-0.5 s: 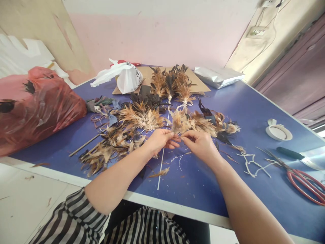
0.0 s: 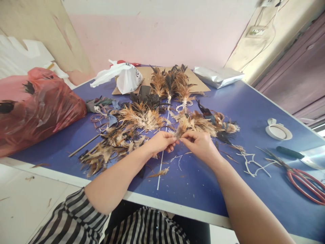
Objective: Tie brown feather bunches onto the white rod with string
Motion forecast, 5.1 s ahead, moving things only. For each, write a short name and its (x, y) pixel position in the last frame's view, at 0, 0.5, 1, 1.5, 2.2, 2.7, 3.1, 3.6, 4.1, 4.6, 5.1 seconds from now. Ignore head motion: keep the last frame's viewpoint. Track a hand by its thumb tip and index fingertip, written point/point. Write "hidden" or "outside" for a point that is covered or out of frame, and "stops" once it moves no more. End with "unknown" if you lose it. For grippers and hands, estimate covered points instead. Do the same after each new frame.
small bunch of brown feathers: (183, 129) (185, 147) (194, 156) (179, 124) (190, 125) (187, 130) (198, 133) (185, 125) (182, 124) (183, 124) (186, 124)
left hand: (177, 139)/(177, 144) (179, 149)/(180, 154) (186, 155)/(184, 158) (174, 133)/(175, 133) (183, 135)/(181, 137) (175, 139)/(179, 142) (186, 143)/(187, 145) (181, 136)/(180, 138) (176, 135)/(178, 135) (182, 136)/(180, 139) (180, 140)/(180, 141)
right hand: (184, 140)/(182, 142) (183, 140)/(182, 142) (184, 142)/(183, 144) (179, 139)/(175, 141) (187, 135)/(187, 138) (181, 142)/(180, 143) (190, 141)/(192, 140) (180, 132)/(184, 137) (188, 125)/(183, 134) (180, 131)/(185, 137) (184, 130)/(191, 136)

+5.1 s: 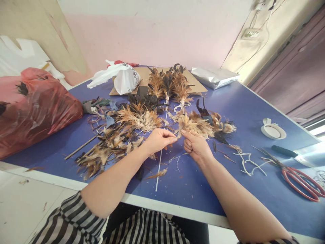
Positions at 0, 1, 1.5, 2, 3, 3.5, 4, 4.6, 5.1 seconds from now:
small bunch of brown feathers: (183, 125) (178, 125) (175, 134) (176, 138) (173, 136) (173, 138) (174, 144) (174, 144) (175, 142)
left hand: (178, 140)/(178, 142) (177, 136)/(178, 139) (174, 145)/(175, 143) (174, 145)/(174, 146) (175, 145)/(173, 144) (173, 149)/(174, 147) (171, 143)/(175, 144) (174, 141)/(177, 143) (173, 139)/(175, 139)
right hand: (182, 130)/(188, 137) (177, 134)/(180, 139) (180, 143)/(175, 132) (180, 137)/(177, 127) (178, 143)/(176, 145) (178, 140)/(173, 132) (177, 144)/(172, 142) (176, 144)/(173, 143) (179, 144)/(178, 143)

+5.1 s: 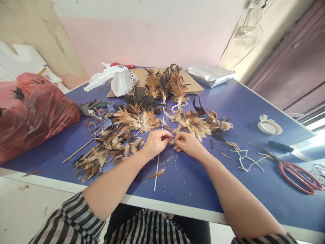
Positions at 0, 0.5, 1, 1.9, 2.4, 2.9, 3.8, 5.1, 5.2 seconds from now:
small bunch of brown feathers: (172, 141) (173, 138) (172, 134) (174, 132) (177, 131) (178, 135) (176, 139) stops
left hand: (170, 139)/(173, 138) (168, 139)/(171, 137) (174, 138)/(171, 137) (167, 128)/(168, 128) (176, 138)/(177, 137) (178, 139)/(179, 143) (177, 142)/(177, 144) (179, 143)/(179, 145) (179, 144)/(179, 145)
right hand: (177, 144)/(175, 142) (181, 141)/(180, 140) (177, 137)/(174, 137) (192, 132)/(195, 134) (190, 128)/(195, 132) (176, 133)/(179, 137) stops

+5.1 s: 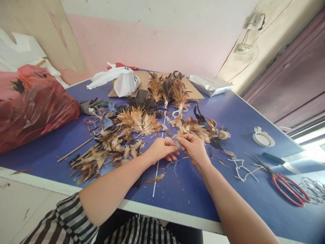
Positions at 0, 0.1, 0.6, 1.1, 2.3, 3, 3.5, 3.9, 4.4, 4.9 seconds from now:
small bunch of brown feathers: (177, 143) (177, 143) (177, 136) (179, 144) (178, 136) (172, 131) (175, 132) (177, 132) stops
left hand: (179, 149)/(180, 150) (180, 150)/(179, 150) (178, 146)/(176, 148) (177, 159)/(175, 164) (179, 150)/(177, 150) (175, 142)/(171, 141) (177, 143)/(176, 143) (176, 144)/(174, 143) (177, 145)/(176, 144) (179, 148)/(177, 149)
right hand: (178, 137)/(180, 140) (178, 137)/(180, 140) (182, 135)/(182, 139) (183, 152)/(178, 151) (176, 143)/(178, 146) (200, 146)/(204, 150) (180, 140)/(183, 143) (180, 138)/(181, 144) (178, 141)/(180, 142) (177, 140)/(179, 144)

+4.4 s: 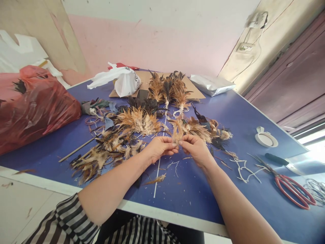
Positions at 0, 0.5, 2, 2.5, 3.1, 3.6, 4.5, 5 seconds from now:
small bunch of brown feathers: (177, 133) (178, 134) (173, 130) (174, 130) (170, 129) (174, 133) (168, 129) (173, 135)
left hand: (179, 145)/(177, 145) (180, 149)/(178, 150) (174, 139)/(174, 139) (175, 138)/(172, 139) (176, 140)/(175, 142) (177, 140)/(176, 143) (173, 137)/(170, 140) (176, 143)/(172, 146)
right hand: (179, 141)/(181, 143) (178, 141)/(180, 144) (185, 137)/(185, 139) (179, 140)/(181, 141) (176, 142)/(176, 136) (178, 144)/(176, 140) (176, 143)/(176, 142) (176, 146)/(177, 148)

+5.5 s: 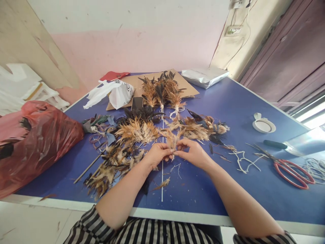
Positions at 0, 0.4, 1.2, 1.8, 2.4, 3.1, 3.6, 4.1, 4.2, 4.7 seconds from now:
small bunch of brown feathers: (173, 140) (174, 142) (158, 132) (167, 132) (165, 127) (156, 129) (158, 127) (171, 134) (171, 134) (168, 133)
tan feather tuft: hidden hidden hidden hidden (186, 135) (182, 139) (187, 135) (182, 145) (182, 145) (179, 143)
left hand: (176, 150)/(174, 153) (179, 155)/(178, 157) (166, 139)/(166, 139) (171, 143)/(171, 143) (167, 141)/(167, 142) (162, 138)/(163, 137) (163, 137)/(162, 139) (172, 146)/(170, 149) (172, 146)/(171, 149) (170, 145)/(172, 145)
right hand: (175, 152)/(176, 148) (176, 150)/(176, 152) (181, 137)/(178, 136) (183, 139)/(178, 139) (192, 135)/(190, 135) (190, 139)/(187, 139) (192, 136)/(192, 136) (186, 144)/(185, 144) stops

